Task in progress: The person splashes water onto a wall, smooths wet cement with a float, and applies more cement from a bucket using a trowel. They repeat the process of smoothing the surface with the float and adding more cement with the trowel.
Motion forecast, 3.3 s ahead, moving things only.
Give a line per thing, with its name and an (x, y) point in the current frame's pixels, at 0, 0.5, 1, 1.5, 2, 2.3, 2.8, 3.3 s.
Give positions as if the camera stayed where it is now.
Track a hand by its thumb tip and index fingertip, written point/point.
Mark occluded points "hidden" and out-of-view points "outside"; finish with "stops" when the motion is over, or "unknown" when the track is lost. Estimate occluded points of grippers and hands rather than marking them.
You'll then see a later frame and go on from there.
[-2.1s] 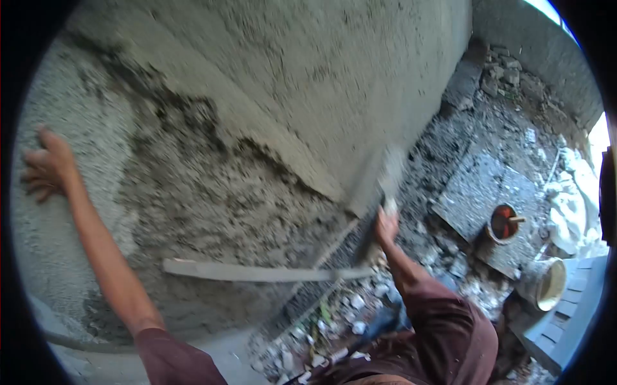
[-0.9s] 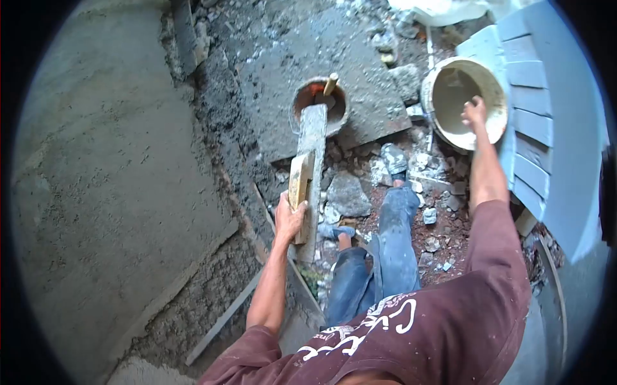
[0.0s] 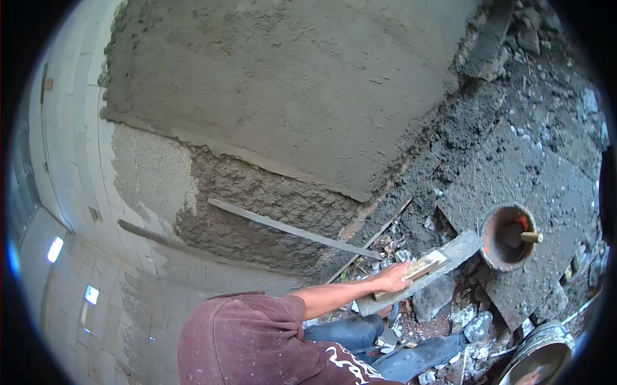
long wooden plastering float: (422, 271) (371, 264) (353, 277) (337, 274) (312, 281) (305, 293) (289, 302) (278, 295)
small clear plastic cup: hidden hidden hidden hidden (459, 321) (334, 254) (170, 135) (476, 325)
left hand: (410, 280)/(407, 264) (360, 274)/(356, 260) (341, 277)/(339, 269) (333, 274)/(330, 269) (307, 285)/(305, 279) (301, 304)/(299, 301) (290, 310)/(289, 309) (276, 299)/(274, 295)
right hand: (533, 344)/(534, 344) (449, 306)/(456, 301) (439, 309)/(447, 303) (486, 329)/(494, 323) (438, 330)/(450, 328) (329, 259)/(336, 262) (163, 135)/(170, 129) (463, 322)/(476, 312)

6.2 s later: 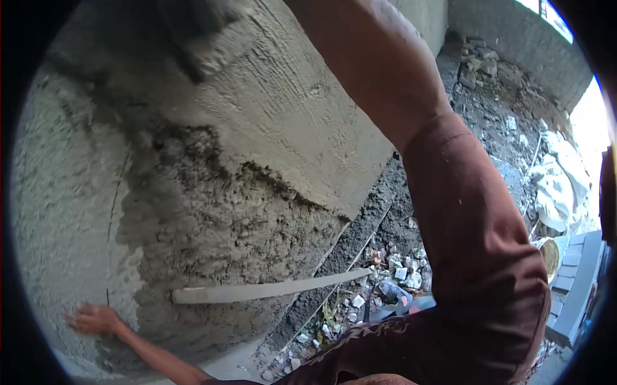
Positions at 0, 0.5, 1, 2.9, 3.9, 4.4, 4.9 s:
long wooden plastering float: hidden (348, 136) outside (293, 47) hidden hidden outside

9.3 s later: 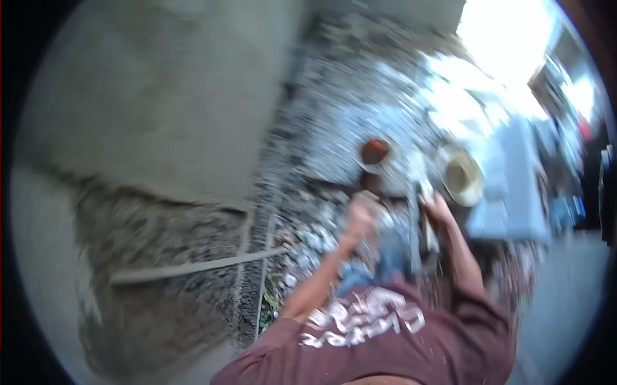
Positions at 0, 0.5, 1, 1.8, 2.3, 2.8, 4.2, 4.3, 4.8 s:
long wooden plastering float: (422, 207) (364, 201) (370, 230) (370, 219) (351, 203) (334, 164) (347, 163) (348, 162) (333, 189)
small clear plastic cup: hidden hidden hidden hidden (442, 148) (358, 159) hidden hidden (459, 174)
left hand: (366, 201)/(369, 201) (391, 191)/(378, 194) (389, 202)/(382, 210) (390, 197)/(383, 203) (365, 181)/(358, 186) (337, 156)/(322, 156) (358, 149)/(351, 144) (358, 146)/(355, 140) (339, 176)/(332, 173)
right hand: (420, 196)/(429, 188) (436, 174)/(436, 176) (463, 182)/(464, 182) (460, 182)/(462, 179) (445, 155)/(444, 152) (367, 163)/(367, 160) (378, 146)/(379, 142) (381, 141)/(381, 137) (461, 169)/(460, 166)

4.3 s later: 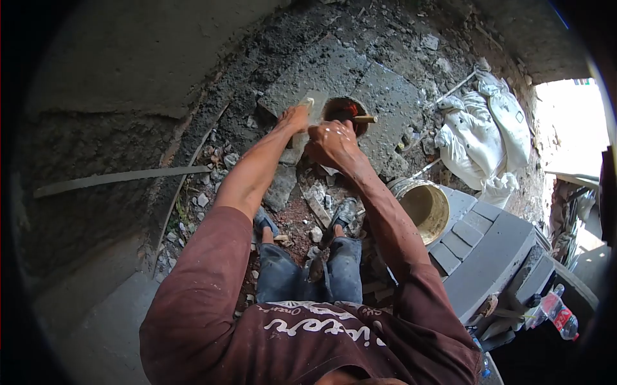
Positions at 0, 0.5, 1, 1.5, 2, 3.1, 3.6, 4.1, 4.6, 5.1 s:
long wooden plastering float: (304, 117) (271, 138) (206, 213) (181, 240) (167, 198) (187, 182) stops
cement-stained orange bucket: (344, 117) (344, 117) (344, 117) (344, 117) (344, 117) (344, 117) (344, 117) (344, 117) (332, 118) (263, 122)
metal trowel with wooden handle: (358, 119) (358, 119) (358, 119) (358, 119) (358, 119) (358, 119) (358, 119) (358, 119) (343, 119) (363, 74)
left hand: (303, 118)/(307, 106) (260, 143)/(256, 133) (192, 223)/(188, 218) (152, 251)/(151, 244) (146, 206)/(147, 203) (182, 228)/(194, 229) (205, 186)/(202, 182) (261, 169)/(258, 168) (313, 123)/(313, 118) (250, 136)/(245, 133)
right hand: (316, 144)/(321, 138) (423, 218)/(425, 213) (403, 213)/(410, 209) (330, 221)/(333, 218) (261, 174)/(267, 173) (289, 203)/(296, 208) (363, 144)/(365, 140) (363, 118)/(368, 114) (344, 138)/(351, 143) (361, 83)/(368, 81)

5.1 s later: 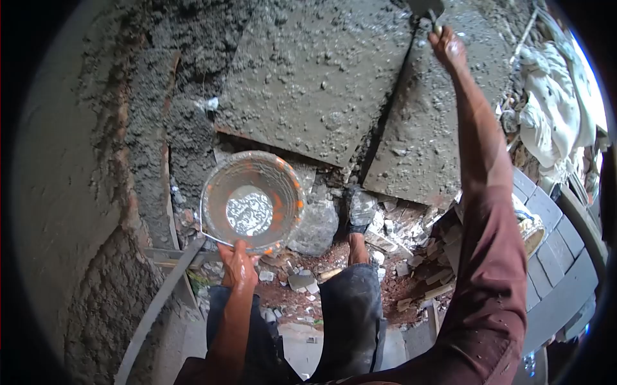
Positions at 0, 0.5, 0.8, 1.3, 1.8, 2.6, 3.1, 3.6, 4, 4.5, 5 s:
cement-stained orange bucket: (253, 202) (252, 186) (237, 176) (208, 196) (178, 222) (178, 232) (186, 238) (185, 236) (184, 231) (173, 237) (186, 235)
metal trowel with wooden handle: (429, 12) (283, 168) (350, 13) (232, 102) (144, 77) (143, 204) (158, 218) (126, 162) (134, 191) (131, 201) (140, 233)
left hand: (244, 240)/(229, 228) (242, 207)/(225, 197) (225, 201)/(213, 193) (200, 222)/(190, 210) (181, 252)/(177, 247) (179, 257)/(182, 254) (186, 257)/(188, 252) (184, 256)/(186, 253) (181, 251)/(185, 247) (169, 251)/(172, 243) (186, 252)/(190, 245)
right hand: (429, 30)/(440, 27) (324, 176)/(322, 171) (358, 44)/(365, 46) (266, 129)/(263, 111) (152, 82)/(170, 80) (154, 193)/(153, 190) (156, 210)/(159, 209) (132, 175)/(143, 167) (133, 199)/(144, 193) (132, 202)/(134, 197) (143, 221)/(143, 218)

